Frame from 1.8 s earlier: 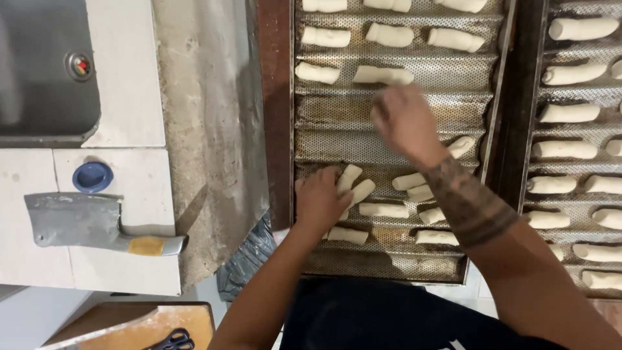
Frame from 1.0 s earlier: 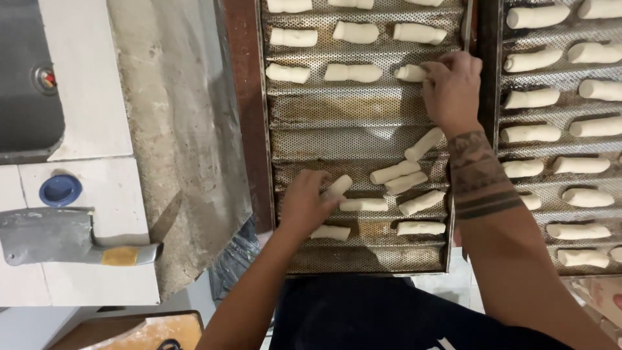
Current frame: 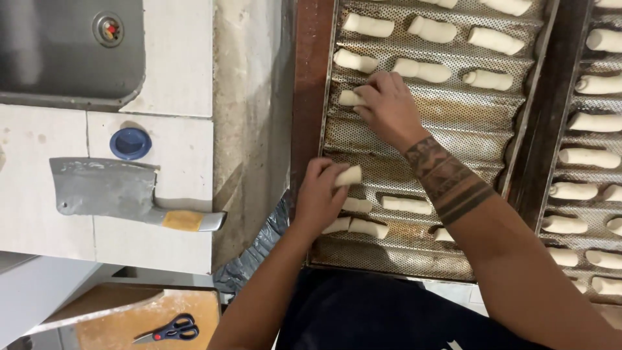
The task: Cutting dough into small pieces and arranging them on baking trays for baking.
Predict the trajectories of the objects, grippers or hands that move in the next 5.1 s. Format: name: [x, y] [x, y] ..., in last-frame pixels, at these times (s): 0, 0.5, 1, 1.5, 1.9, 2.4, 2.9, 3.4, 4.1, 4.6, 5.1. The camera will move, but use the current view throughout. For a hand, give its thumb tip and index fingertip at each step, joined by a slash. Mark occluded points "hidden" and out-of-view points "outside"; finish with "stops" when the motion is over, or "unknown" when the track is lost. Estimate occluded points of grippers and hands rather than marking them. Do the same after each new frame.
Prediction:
short dough piece: [347, 177] [355, 133] stops
short dough piece: [445, 175] [439, 177] [467, 150] [429, 122] [429, 108] stops
short dough piece: [454, 188] [447, 190] [463, 176] [418, 187] [418, 187] [418, 187] [414, 183] [416, 141] stops
short dough piece: [406, 205] [406, 205] [414, 213] [400, 202] [406, 189] [479, 113] [493, 113] stops
short dough piece: [356, 205] [356, 205] [356, 205] [356, 205] [356, 205] [356, 205] [368, 206] [376, 196] [478, 148] stops
short dough piece: [368, 228] [368, 228] [368, 228] [368, 228] [368, 228] [368, 228] [368, 228] [368, 228] [368, 228] [368, 230] [351, 169]
short dough piece: [335, 226] [335, 226] [335, 226] [335, 226] [335, 226] [335, 226] [335, 226] [335, 226] [335, 226] [334, 229] [351, 211]
left hand: [344, 183]/[346, 164] [384, 183]/[387, 176] [405, 219]/[408, 205] [387, 209]/[393, 197] [398, 196]/[401, 185] [414, 174]/[417, 164] [363, 214]/[364, 194] [371, 195]/[371, 189] [340, 213]/[342, 201] [329, 238]/[332, 222] [341, 219]/[348, 209]
right hand: [358, 111]/[359, 91] [443, 181]/[447, 165] [461, 158]/[461, 149] [424, 137]/[427, 113] [423, 138]/[427, 117] [488, 121]/[496, 106] [414, 193]/[417, 174] [414, 160]/[420, 149] [495, 158]/[499, 153] [378, 235]/[380, 222] [366, 185]/[371, 168]

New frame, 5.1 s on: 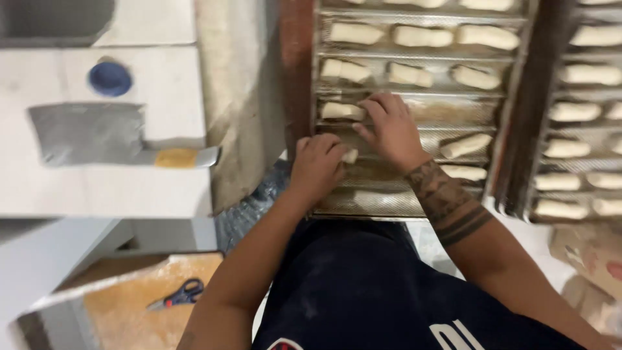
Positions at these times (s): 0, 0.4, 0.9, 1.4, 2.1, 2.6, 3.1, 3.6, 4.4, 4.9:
short dough piece: [346, 155] [342, 146] [336, 144] [336, 144] [336, 144] hidden hidden hidden hidden hidden
short dough piece: [466, 146] [458, 152] [391, 110] [404, 112] [404, 112] hidden hidden hidden hidden hidden
short dough piece: [463, 173] [463, 173] [459, 173] [456, 173] [458, 110] hidden hidden hidden hidden hidden
left hand: [337, 163]/[342, 151] [335, 155]/[339, 148] [336, 173]/[339, 162] [354, 181]/[356, 172] [349, 215]/[347, 206] [369, 247]/[366, 232] [398, 309]/[400, 293] [395, 338]/[396, 323] outside/[417, 343] outside
right hand: [359, 126]/[363, 107] [465, 159]/[471, 142] [394, 126]/[398, 105] [455, 175]/[457, 157] [456, 121]/[459, 108] [486, 235]/[497, 225] outside outside outside outside

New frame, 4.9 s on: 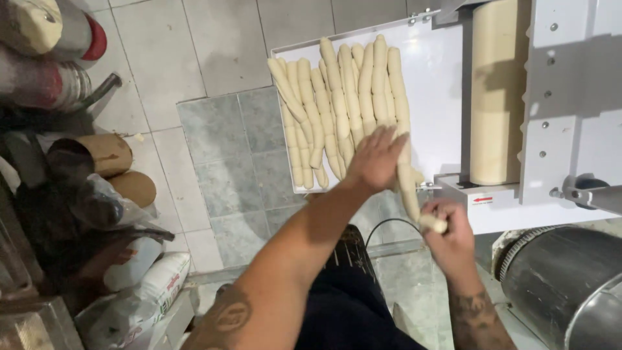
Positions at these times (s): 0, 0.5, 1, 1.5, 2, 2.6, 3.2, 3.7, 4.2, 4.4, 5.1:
long dough rope: [409, 190] [363, 230] outside outside outside outside outside outside outside hidden hidden
left hand: [389, 175]/[401, 139] [322, 270]/[326, 233] outside outside outside outside outside outside outside outside outside
right hand: [424, 228]/[439, 223] [396, 234]/[410, 205] [203, 335]/[193, 315] outside outside outside outside outside outside outside outside

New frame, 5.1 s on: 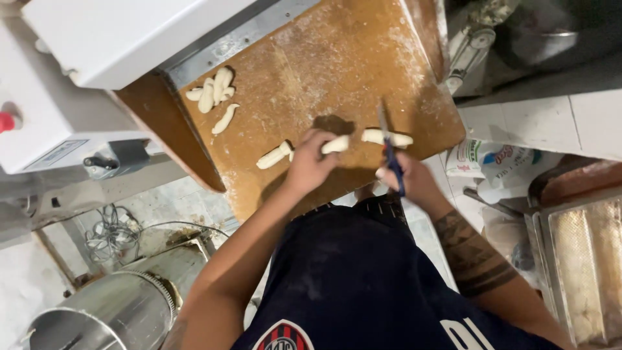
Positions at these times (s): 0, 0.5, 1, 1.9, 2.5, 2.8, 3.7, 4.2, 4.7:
blue-handled scissors: [391, 154] [391, 73] stops
short dough piece: [274, 156] [274, 156] [274, 156] [274, 156] [274, 156] [274, 156] [274, 156] [280, 152] [353, 166]
short dough piece: [310, 153] [304, 156] [320, 158] [465, 210] [580, 256] outside outside stops
short dough piece: [335, 145] [278, 153] [308, 164] [456, 207] [584, 253] [574, 258] outside hidden hidden
short dough piece: [387, 138] [377, 138] [399, 184] outside outside stops
left hand: [333, 155]/[333, 138] [284, 160]/[282, 146] [307, 167]/[318, 154] [463, 219]/[463, 205] [590, 265]/[584, 251] [579, 272]/[567, 262] [495, 227]/[495, 208] [296, 173]/[280, 152] [354, 180]/[353, 170]
right hand: [378, 170]/[386, 171] [378, 130]/[393, 114] [393, 195]/[409, 178] outside [575, 260]/[568, 245] outside [615, 241]/[619, 237] [558, 245]/[567, 239] [461, 241]/[459, 228]

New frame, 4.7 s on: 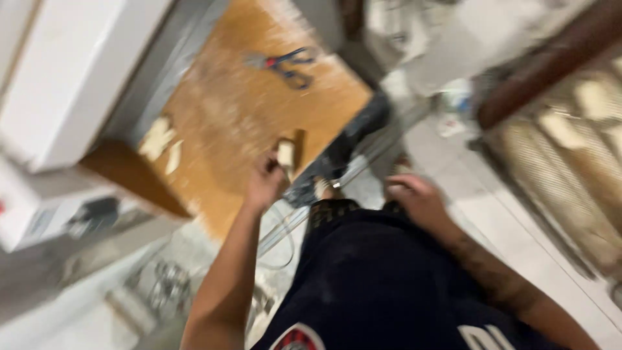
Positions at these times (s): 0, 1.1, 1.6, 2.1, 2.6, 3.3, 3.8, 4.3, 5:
long dough rope: hidden hidden hidden hidden outside outside outside outside [278, 147]
short dough piece: [285, 156] [597, 166] outside hidden hidden hidden hidden hidden hidden
left hand: [287, 167]/[284, 159] [357, 192]/[351, 182] [325, 195]/[323, 188] [324, 190]/[317, 187] [340, 216]/[351, 215] outside outside outside [241, 184]/[238, 164]
right hand: [396, 190]/[393, 178] [586, 172]/[605, 167] [621, 195]/outside [350, 332]/[346, 334] outside outside outside outside [322, 122]/[333, 114]

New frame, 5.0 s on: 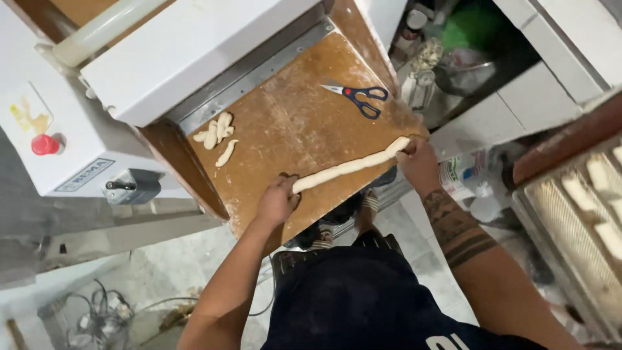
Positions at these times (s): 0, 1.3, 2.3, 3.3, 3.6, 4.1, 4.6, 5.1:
blue-handled scissors: [357, 96] [354, 106] [338, 205] [327, 105] stops
short dough piece: hidden hidden hidden [284, 187] [339, 182] [572, 244] outside hidden
left hand: [302, 195]/[300, 177] [303, 194]/[296, 180] [304, 193]/[297, 175] [281, 186]/[287, 181] [331, 186]/[333, 176] [390, 192]/[390, 186] [466, 182]/[459, 177] [457, 190]/[451, 183]
right hand: [399, 152]/[408, 148] [364, 120]/[380, 112] [334, 213]/[331, 217] [318, 153]/[321, 146] [338, 189]/[342, 175] [567, 251]/[579, 242] outside outside

